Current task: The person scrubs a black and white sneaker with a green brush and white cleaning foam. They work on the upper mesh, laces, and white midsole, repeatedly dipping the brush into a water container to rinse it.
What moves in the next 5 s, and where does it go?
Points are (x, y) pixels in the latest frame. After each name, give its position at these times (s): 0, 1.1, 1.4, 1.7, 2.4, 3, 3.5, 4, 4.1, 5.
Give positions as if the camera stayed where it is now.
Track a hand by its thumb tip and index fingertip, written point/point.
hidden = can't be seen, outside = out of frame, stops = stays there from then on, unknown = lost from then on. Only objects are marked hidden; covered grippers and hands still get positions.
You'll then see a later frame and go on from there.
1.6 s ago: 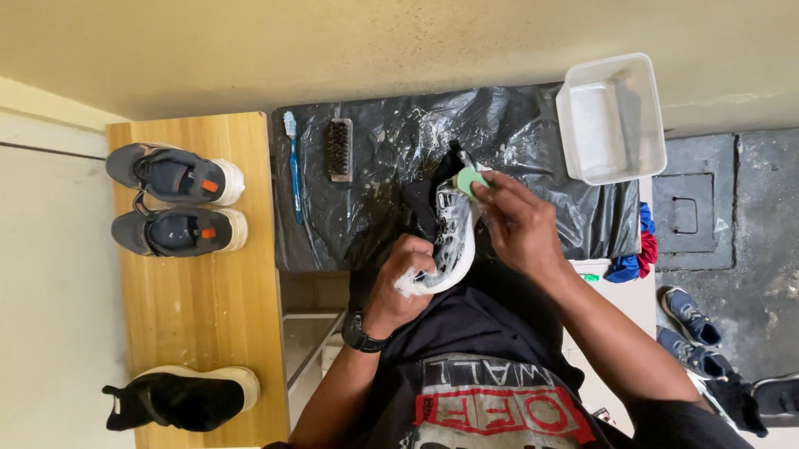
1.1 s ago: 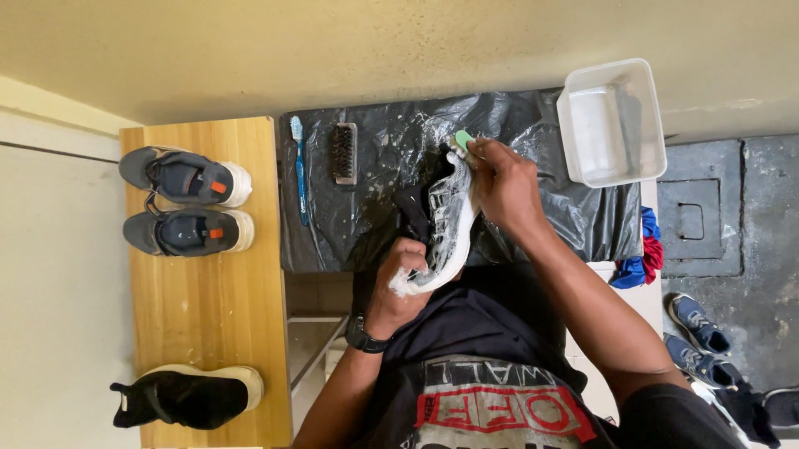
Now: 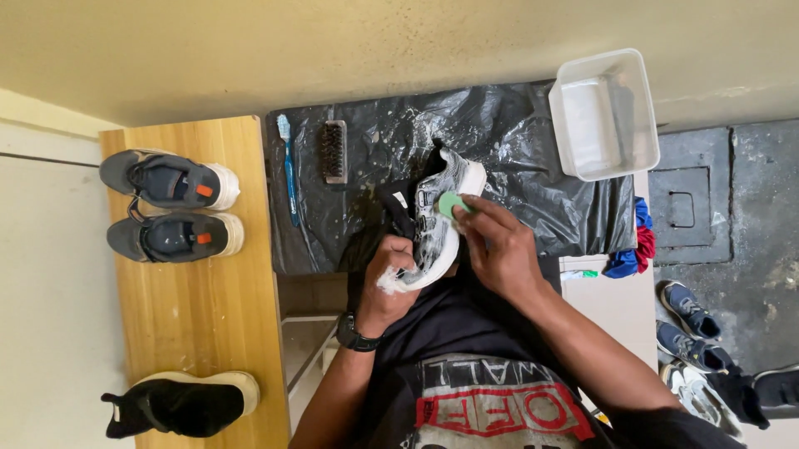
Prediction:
black and white sneaker: (432, 220) (438, 208) (441, 203) (436, 212) (435, 214) (440, 202) (443, 216) (446, 199) (449, 195) (460, 200)
green scrubbing brush: (453, 206) (454, 237) (437, 263) (454, 208) (453, 192) (452, 219) (464, 157) (461, 208) (464, 222) (486, 142)
left hand: (421, 263)/(405, 272) (432, 258)/(415, 262) (430, 252)/(417, 259) (427, 257)/(412, 262) (430, 259)/(418, 261) (434, 256)/(425, 259) (441, 260)/(435, 260) (442, 255)/(464, 244) (439, 254)/(463, 244) (460, 240)/(471, 242)
right hand: (459, 223)/(455, 220) (461, 256)/(455, 253) (448, 282)/(442, 282) (461, 228)/(460, 228) (460, 213)/(457, 206) (462, 236)/(461, 233) (471, 176)/(464, 164) (476, 227)/(471, 224) (479, 238)/(481, 238) (492, 161)/(489, 147)

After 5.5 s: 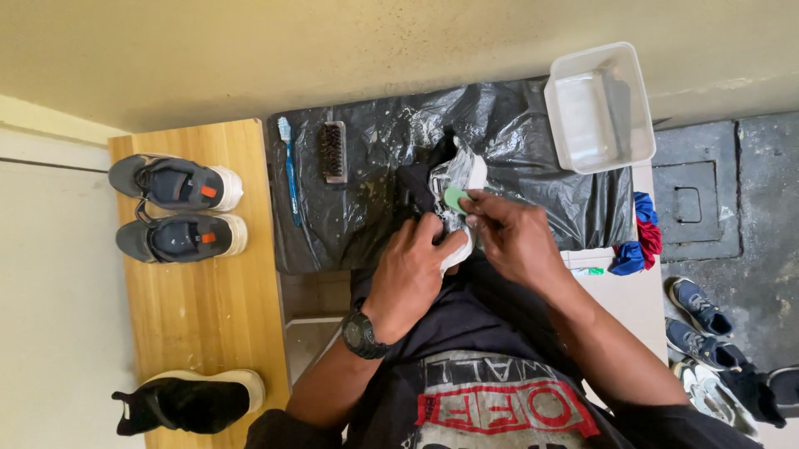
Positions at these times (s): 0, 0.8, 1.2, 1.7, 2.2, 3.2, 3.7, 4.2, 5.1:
black and white sneaker: (446, 190) (442, 195) (438, 195) (445, 186) (441, 197) (432, 196) (425, 199) stops
green scrubbing brush: (457, 198) (464, 166) (452, 154) (448, 202) (450, 172) (440, 231) (464, 148) (441, 202) (469, 145)
left hand: (442, 248)/(452, 252) (437, 248)/(448, 253) (447, 251)/(447, 253) (447, 251)/(451, 255) (441, 253)/(453, 252) (414, 256)/(421, 247) (410, 250)/(415, 244) (414, 245)/(409, 235) (407, 247)/(407, 245)
right hand: (467, 220)/(465, 213) (471, 184)/(464, 173) (462, 172)/(453, 163) (470, 217)/(463, 216) (463, 184)/(450, 184) (448, 249)/(444, 235) (468, 167)/(466, 157) (449, 223)/(446, 215) (477, 162)/(471, 153)

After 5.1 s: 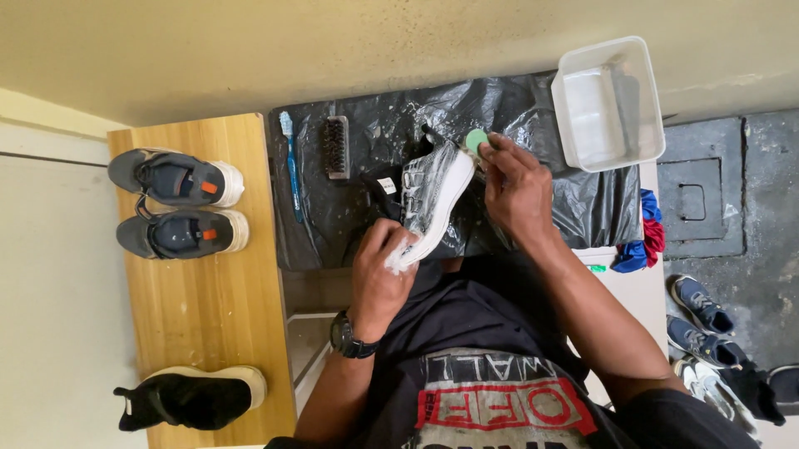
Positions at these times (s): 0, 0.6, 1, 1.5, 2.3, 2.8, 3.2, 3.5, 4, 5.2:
black and white sneaker: (428, 197) (431, 193) (431, 198) (434, 198) (434, 194) (431, 198) (429, 196) (431, 193) (428, 195) (439, 183)
green scrubbing brush: (477, 142) (450, 218) (454, 203) (485, 151) (441, 233) (482, 162) (455, 196) (442, 233) (453, 195) (453, 238)
left hand: (413, 246)/(413, 244) (416, 254)/(417, 245) (413, 252)/(414, 247) (413, 250)/(413, 252) (413, 243)/(408, 253) (410, 249)/(408, 254) (414, 251)/(412, 251) (410, 250)/(408, 249) (409, 250)/(406, 250) (443, 240)/(440, 207)
right hand: (484, 160)/(479, 150) (456, 238)/(450, 228) (461, 222)/(457, 213) (490, 167)/(489, 155) (448, 251)/(442, 239) (484, 179)/(482, 173) (460, 215)/(457, 205) (451, 250)/(445, 240) (460, 211)/(456, 202) (462, 251)/(456, 244)

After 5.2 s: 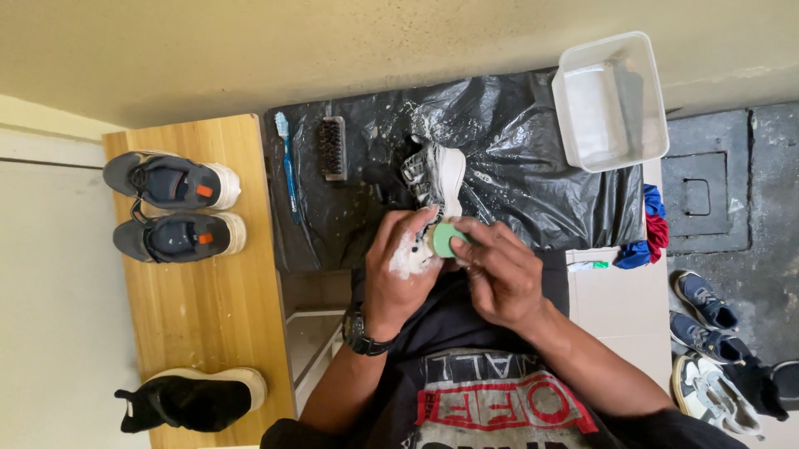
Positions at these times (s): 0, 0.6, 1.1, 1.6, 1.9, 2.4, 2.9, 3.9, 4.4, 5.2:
black and white sneaker: (432, 185) (439, 173) (441, 165) (449, 173) (446, 169) (437, 156) (438, 169) (434, 169) stops
green scrubbing brush: (447, 239) (478, 190) (456, 228) (484, 190) (482, 188) (456, 213) (479, 182) (471, 191) (476, 175) (474, 186)
left hand: (437, 241)/(433, 209) (463, 215)/(459, 192) (464, 219)/(446, 193) (472, 215)/(445, 193) (463, 209)/(439, 186) (469, 210)/(443, 176) (461, 208)/(429, 186) stops
right hand: (457, 253)/(450, 246) (488, 200)/(487, 197) (460, 230)/(456, 234) (493, 198)/(495, 201) (489, 199)/(494, 203) (468, 219)/(460, 222) (484, 194)/(486, 192) (482, 195)/(481, 202) (488, 186)/(487, 189) (489, 194)/(492, 202)

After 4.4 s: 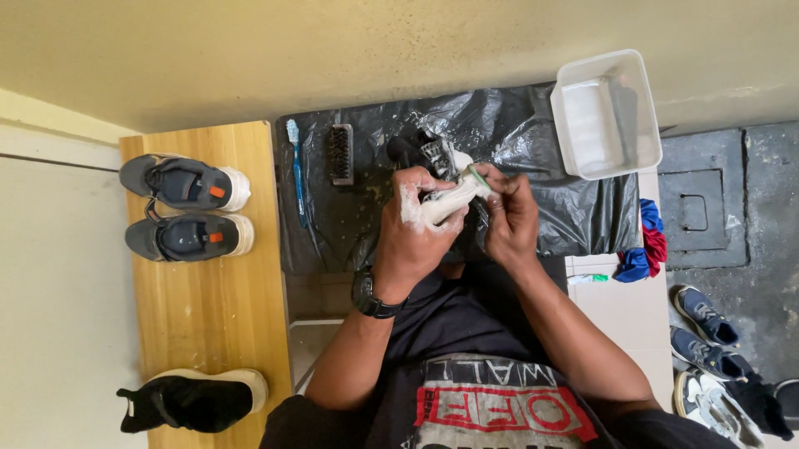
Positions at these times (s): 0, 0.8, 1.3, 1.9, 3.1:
green scrubbing brush: (478, 178) (476, 188) (482, 185) (473, 188) (477, 194)

